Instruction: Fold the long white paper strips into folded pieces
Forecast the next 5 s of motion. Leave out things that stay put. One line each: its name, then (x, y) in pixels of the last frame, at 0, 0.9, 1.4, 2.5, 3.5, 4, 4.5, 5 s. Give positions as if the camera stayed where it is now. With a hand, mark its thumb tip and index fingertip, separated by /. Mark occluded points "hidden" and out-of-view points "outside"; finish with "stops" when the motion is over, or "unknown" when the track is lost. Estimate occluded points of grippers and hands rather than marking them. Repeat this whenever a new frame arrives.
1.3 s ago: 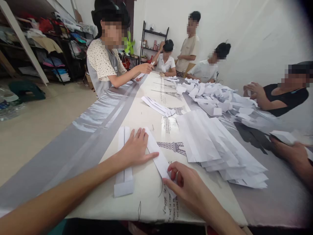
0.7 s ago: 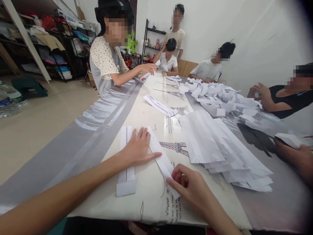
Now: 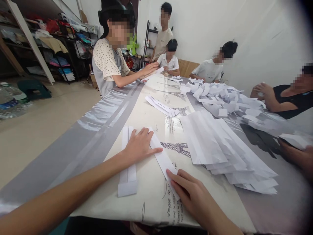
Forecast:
long white paper strip: (165, 161) (165, 163) (166, 162) (167, 164) (165, 162) (163, 160) (169, 160) (166, 123)
left hand: (163, 148)/(153, 138) (160, 149)/(151, 140) (161, 149)/(152, 141) (160, 150)/(153, 138) (152, 136)/(149, 136) (150, 133)/(149, 136) (156, 149)/(157, 149) (157, 131)/(157, 139)
right hand: (175, 181)/(166, 176) (161, 161)/(168, 164) (163, 161)/(165, 163) (195, 207)/(174, 193) (156, 156)/(168, 159) (158, 150)/(161, 158) (163, 150)/(168, 158) (196, 120)/(168, 123)

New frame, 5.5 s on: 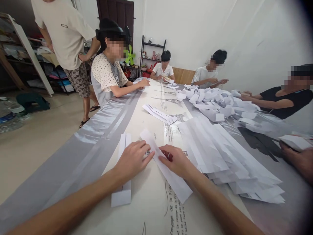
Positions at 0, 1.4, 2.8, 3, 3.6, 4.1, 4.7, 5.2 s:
long white paper strip: (164, 164) (158, 163) (156, 162) (157, 161) (159, 164) stops
left hand: (154, 153)/(149, 157) (144, 151)/(145, 150) (148, 151)/(151, 147) (150, 151)/(152, 145) (152, 151)/(151, 147) (155, 155)/(151, 146) (155, 158)/(151, 145) (154, 162)/(149, 147)
right hand: (160, 157)/(157, 154) (155, 160)/(148, 150) (156, 161)/(148, 152) (161, 166)/(155, 161) (167, 169)/(162, 175) (172, 183)/(159, 170) (175, 183)/(160, 171) (172, 187)/(160, 173)

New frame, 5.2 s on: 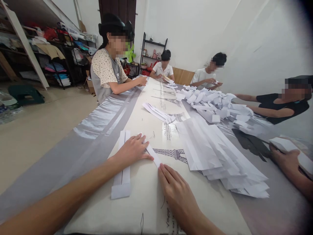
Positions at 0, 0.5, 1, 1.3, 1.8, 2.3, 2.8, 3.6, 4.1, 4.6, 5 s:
long white paper strip: (158, 162) (159, 164) (160, 165) (160, 164) (160, 164) (160, 166) (159, 165) (152, 158) (158, 130) (152, 144) (151, 144)
left hand: (152, 159)/(148, 144) (152, 157)/(155, 160) (150, 158)/(156, 161) (150, 159)/(154, 162) (150, 159)/(154, 161) (158, 166)/(153, 163) (156, 164)/(154, 162) (153, 160)/(151, 160) (142, 130)/(139, 118) (153, 139)/(148, 148) (156, 143)/(150, 152)
right hand: (169, 182)/(158, 169) (175, 185)/(164, 175) (173, 186)/(162, 178) (174, 186)/(163, 178) (176, 185)/(162, 180) (182, 200)/(169, 190) (176, 182)/(175, 181) (162, 167)/(165, 167) (165, 140)/(168, 151) (154, 152)/(152, 157) (151, 162)/(149, 169)

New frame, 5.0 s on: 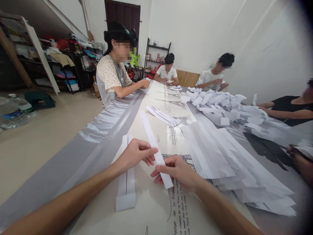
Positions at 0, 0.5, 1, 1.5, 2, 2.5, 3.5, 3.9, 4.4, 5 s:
long white paper strip: (156, 149) (154, 147) (154, 145) (154, 145) (154, 145) (154, 143) (144, 137) (142, 134) (137, 131) (151, 146)
left hand: (161, 149)/(154, 158) (161, 155)/(155, 158) (162, 156)/(156, 159) (162, 156)/(156, 160) (162, 156)/(156, 160) (161, 155)/(157, 158) (157, 145)/(157, 153) (159, 149)/(155, 158) (160, 148)/(158, 159) (157, 143)/(159, 149)
right hand: (155, 168)/(154, 176) (158, 167)/(158, 175) (158, 168)/(160, 176) (158, 169)/(164, 177) (158, 169)/(164, 176) (160, 161)/(158, 172) (159, 162)/(157, 175) (159, 161)/(163, 177) (162, 155)/(160, 168) (161, 155)/(159, 163)

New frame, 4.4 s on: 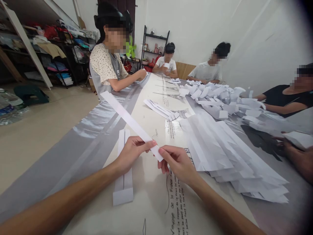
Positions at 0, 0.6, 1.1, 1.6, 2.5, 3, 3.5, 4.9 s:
long white paper strip: (133, 125) (149, 141) (153, 141) (156, 144) (159, 149) (160, 154) (156, 154) (158, 159)
left hand: (157, 143)/(156, 154) (154, 137)/(156, 143) (154, 138)/(151, 147) (156, 141)/(153, 153) (157, 141)/(153, 153) (162, 149)/(160, 156) (159, 146)/(155, 153) (155, 143)/(147, 153)
right hand: (159, 149)/(157, 162) (159, 149)/(157, 157) (161, 148)/(159, 155) (160, 148)/(160, 153) (162, 148)/(163, 155) (159, 154)/(162, 156) (158, 156)/(156, 154) (159, 150)/(161, 162)

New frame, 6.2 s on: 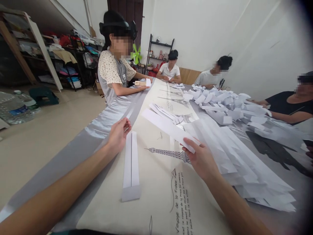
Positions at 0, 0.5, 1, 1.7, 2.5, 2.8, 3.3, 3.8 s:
long white paper strip: (169, 129) (154, 151) (149, 157) (148, 161) stops
left hand: (128, 118)/(127, 123) (144, 139)/(145, 143) (146, 139)/(147, 134) (149, 140)/(148, 136) (151, 145)/(150, 135) (151, 144)/(150, 135) (150, 144)/(149, 137) (150, 144)/(149, 138)
right hand: (185, 138)/(183, 139) (170, 172)/(154, 165) (156, 188)/(147, 174) (155, 190)/(150, 190) (153, 188)/(151, 191) (155, 188)/(155, 196) (154, 190)/(153, 198) (152, 191)/(149, 195)

